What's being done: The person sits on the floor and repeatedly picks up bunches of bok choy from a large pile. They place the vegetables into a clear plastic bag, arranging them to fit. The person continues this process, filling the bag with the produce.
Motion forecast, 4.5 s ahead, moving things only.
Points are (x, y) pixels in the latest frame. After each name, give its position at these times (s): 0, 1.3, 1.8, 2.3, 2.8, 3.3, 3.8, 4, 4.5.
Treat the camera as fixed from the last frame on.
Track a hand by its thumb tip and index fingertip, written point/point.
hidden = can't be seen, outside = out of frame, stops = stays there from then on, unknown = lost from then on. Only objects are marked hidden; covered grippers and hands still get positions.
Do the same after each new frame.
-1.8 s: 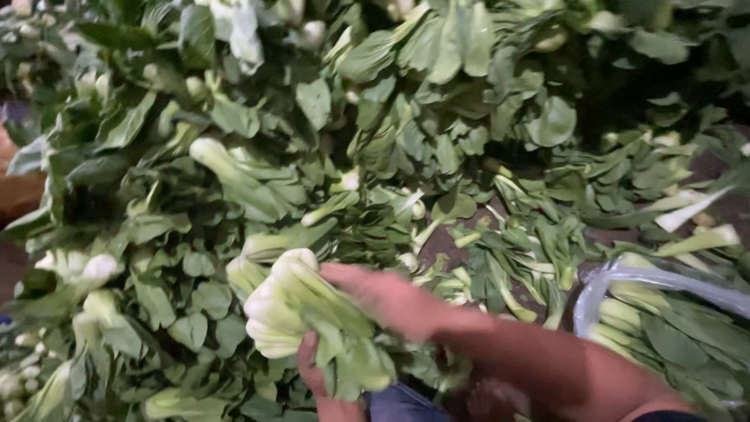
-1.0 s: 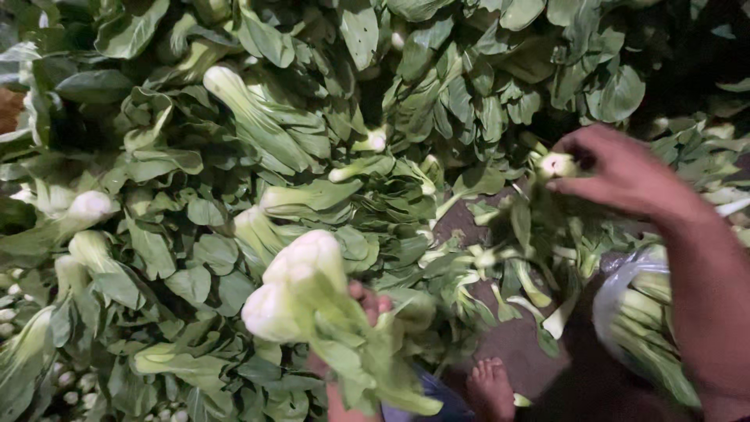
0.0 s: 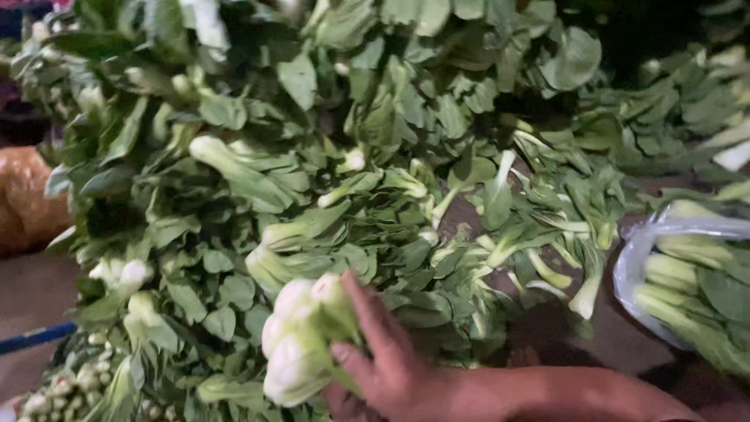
large bunch of bok choy: (314, 335) (365, 287) (438, 231) outside outside (746, 316) (736, 302) outside (746, 322)
clear plastic bag: (686, 275) (686, 275) (686, 275) (686, 275) (686, 275) (686, 275) (713, 280) (715, 282) (729, 280)
left hand: (350, 352)/(343, 315) (384, 310)/(400, 282) (439, 274)/(446, 238) (712, 247)/(699, 186) (734, 344)/(732, 313) (740, 344)/(745, 314) (632, 283)/(600, 256) (618, 287)/(592, 293) (688, 307)/(667, 280)
right hand: (339, 345)/(352, 270) (457, 193)/(449, 149) (470, 238)/(503, 129) outside (735, 372)/outside (719, 372)/(723, 316) outside/(736, 297) outside (745, 360)/(746, 313)

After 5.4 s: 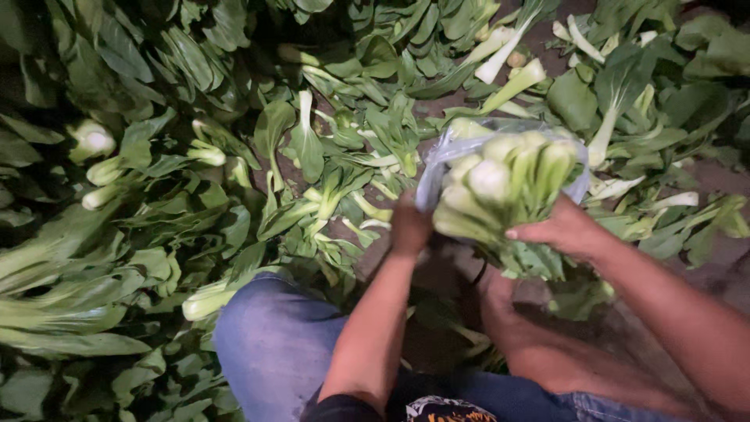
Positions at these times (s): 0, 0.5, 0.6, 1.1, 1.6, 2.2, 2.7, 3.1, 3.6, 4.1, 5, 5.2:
large bunch of bok choy: (506, 197) (473, 201) (475, 199) (477, 183) (480, 191) (482, 190) (496, 194) (494, 196) (493, 200) (497, 200) (483, 199) (480, 196)
clear plastic bag: (502, 176) (500, 178) (503, 174) (503, 163) (511, 166) (511, 161) (516, 159) (509, 157) (505, 159) (509, 166) (493, 169) (495, 167)
left hand: (434, 200)/(422, 186) (425, 208)/(422, 208) (424, 204)/(421, 200) (432, 192)/(430, 174) (442, 157)/(442, 146) (442, 128)/(443, 129) (449, 134)/(445, 116) (445, 135)/(444, 125) (445, 147)/(444, 126) (439, 140)/(438, 128) (421, 207)/(412, 198) (419, 214)/(414, 202)
right hand: (509, 232)/(501, 183) (481, 229)/(491, 154) (492, 228)/(501, 156) (458, 183)/(494, 121) (468, 194)/(494, 134) (467, 187)/(469, 131) (469, 175)/(474, 130) (463, 162)/(463, 141) (462, 151)/(457, 143) (453, 150)/(451, 122) (459, 218)/(450, 191) (457, 223)/(450, 196)

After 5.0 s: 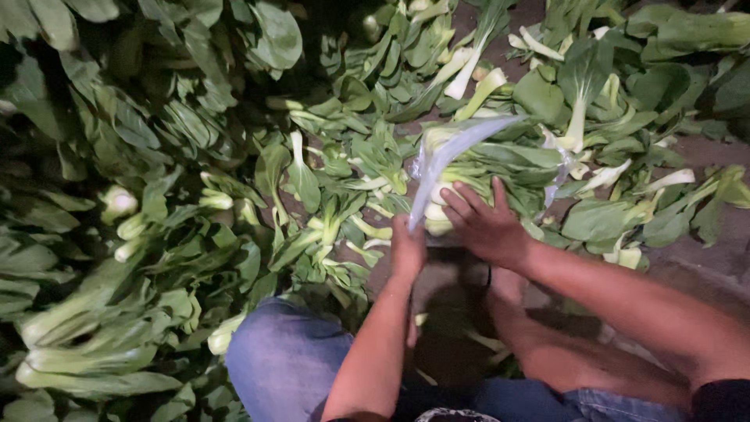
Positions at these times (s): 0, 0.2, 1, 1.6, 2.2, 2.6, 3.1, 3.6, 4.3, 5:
large bunch of bok choy: (475, 205) (472, 203) (473, 196) (470, 188) hidden hidden hidden hidden hidden hidden
small bunch of baby bok choy: hidden hidden hidden hidden hidden (356, 234) (361, 224) (362, 242) (338, 176) (507, 159)
left hand: (422, 221)/(412, 214) (421, 229)/(414, 218) (416, 211)/(414, 206) (421, 160)/(421, 144) (335, 237)/(312, 224) (355, 243)/(351, 236) (382, 242)/(365, 229) (351, 261)/(342, 242) (336, 193)/(321, 173) (299, 85)/(297, 102)
right hand: (456, 227)/(442, 203) (455, 231)/(444, 207) (459, 220)/(429, 202) (446, 174)/(436, 150) (439, 183)/(443, 173) (376, 244)/(378, 244) (350, 164)/(348, 133) (384, 223)/(375, 217) (311, 177)/(307, 141) (480, 139)/(490, 107)

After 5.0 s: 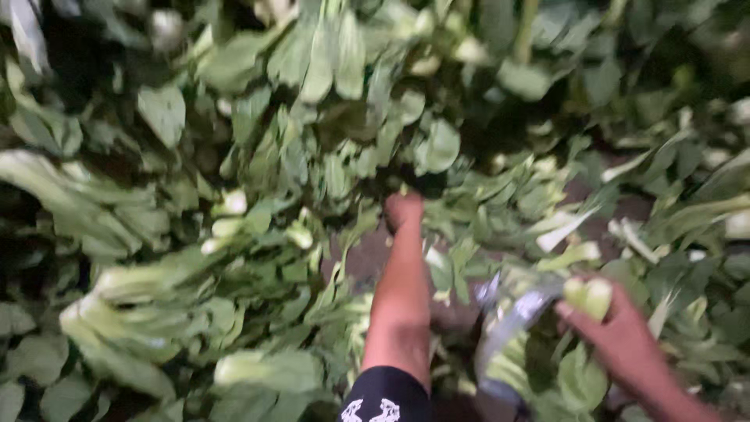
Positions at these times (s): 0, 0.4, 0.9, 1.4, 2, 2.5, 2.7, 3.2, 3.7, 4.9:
clear plastic bag: (539, 334) (539, 334) (539, 334) (539, 334) (539, 340) (540, 342) (542, 337) (542, 336) (534, 337) (490, 334)
small bunch of baby bok choy: (585, 334) (463, 244) (474, 273) (646, 297) (517, 388) (516, 385) (517, 380) (514, 366) (509, 375) hidden
left hand: (411, 181)/(400, 191) (447, 264)/(441, 240) (451, 277)/(459, 247) (470, 316)/(449, 290) (456, 358)/(458, 352) (457, 362)/(457, 350) (453, 365)/(452, 350) (463, 367)/(466, 342) (453, 357)/(452, 341) (458, 294)/(445, 259)
right hand: (565, 304)/(581, 279) (453, 262)/(492, 203) (459, 288)/(478, 237) (611, 303)/(650, 254) (492, 390)/(483, 353) (481, 392)/(471, 353) (484, 391)/(474, 353) (483, 389)/(472, 346) (483, 395)/(475, 355) (529, 348)/(524, 340)

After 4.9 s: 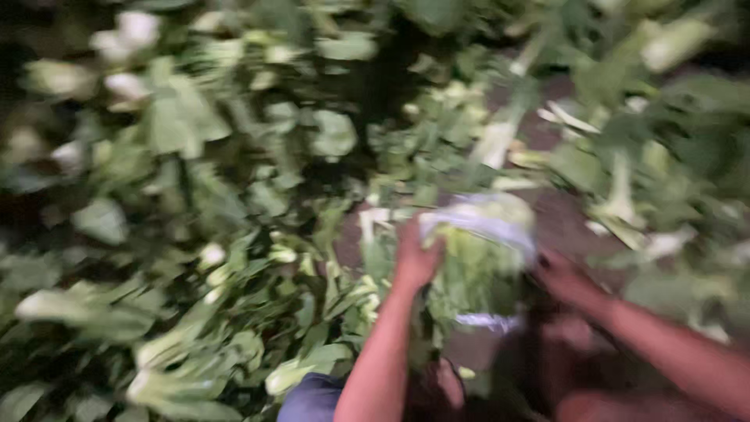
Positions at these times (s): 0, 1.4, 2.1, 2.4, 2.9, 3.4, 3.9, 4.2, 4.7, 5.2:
clear plastic bag: (478, 260) (425, 262) stops
bunch of white-stemmed bok choy: hidden hidden (190, 287) (219, 297) (197, 286) (132, 376) (221, 347) (306, 281) (360, 316) (319, 327)
left hand: (441, 237)/(417, 212) (333, 246)/(303, 217) (211, 269)/(183, 258) (236, 285)/(192, 263) (178, 329)/(154, 244) outside/(79, 345) (207, 363)/(184, 324) (301, 295)/(285, 269) (349, 322)/(346, 296) (311, 349)/(306, 299)
right hand: (521, 256)/(521, 250) (312, 80)/(275, 53) (198, 140)/(194, 104) (259, 140)/(243, 113) (180, 245)/(143, 222) (326, 169)/(335, 159) (351, 211)/(340, 198) (333, 248)/(322, 213) (359, 224)/(374, 218) (371, 245)/(342, 230)

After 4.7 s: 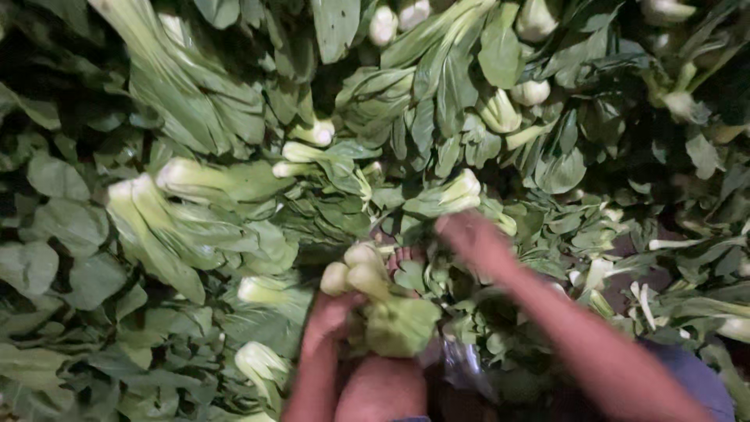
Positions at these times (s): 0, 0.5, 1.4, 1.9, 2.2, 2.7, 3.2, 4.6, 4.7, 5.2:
bunch of white-stemmed bok choy: (377, 299) (367, 294) (390, 282) (357, 275) (361, 256) (370, 273) (373, 264) (367, 263) (379, 252) (418, 270)
left hand: (369, 298)/(372, 267) (353, 312)/(363, 253) (363, 293)/(377, 261) (352, 300)/(371, 266) (324, 262)/(340, 230) (333, 280)/(349, 257) (331, 287)/(340, 282) (333, 254)/(346, 229) (337, 253)/(348, 225) (380, 275)/(390, 249)
right hand: (446, 228)/(452, 230) (459, 264)/(453, 232) (419, 261)/(434, 218) (512, 224)/(518, 217) (521, 286)/(502, 245) (410, 200)/(412, 174) outside (420, 214)/(442, 147) (398, 234)/(414, 161) (437, 246)/(473, 187)

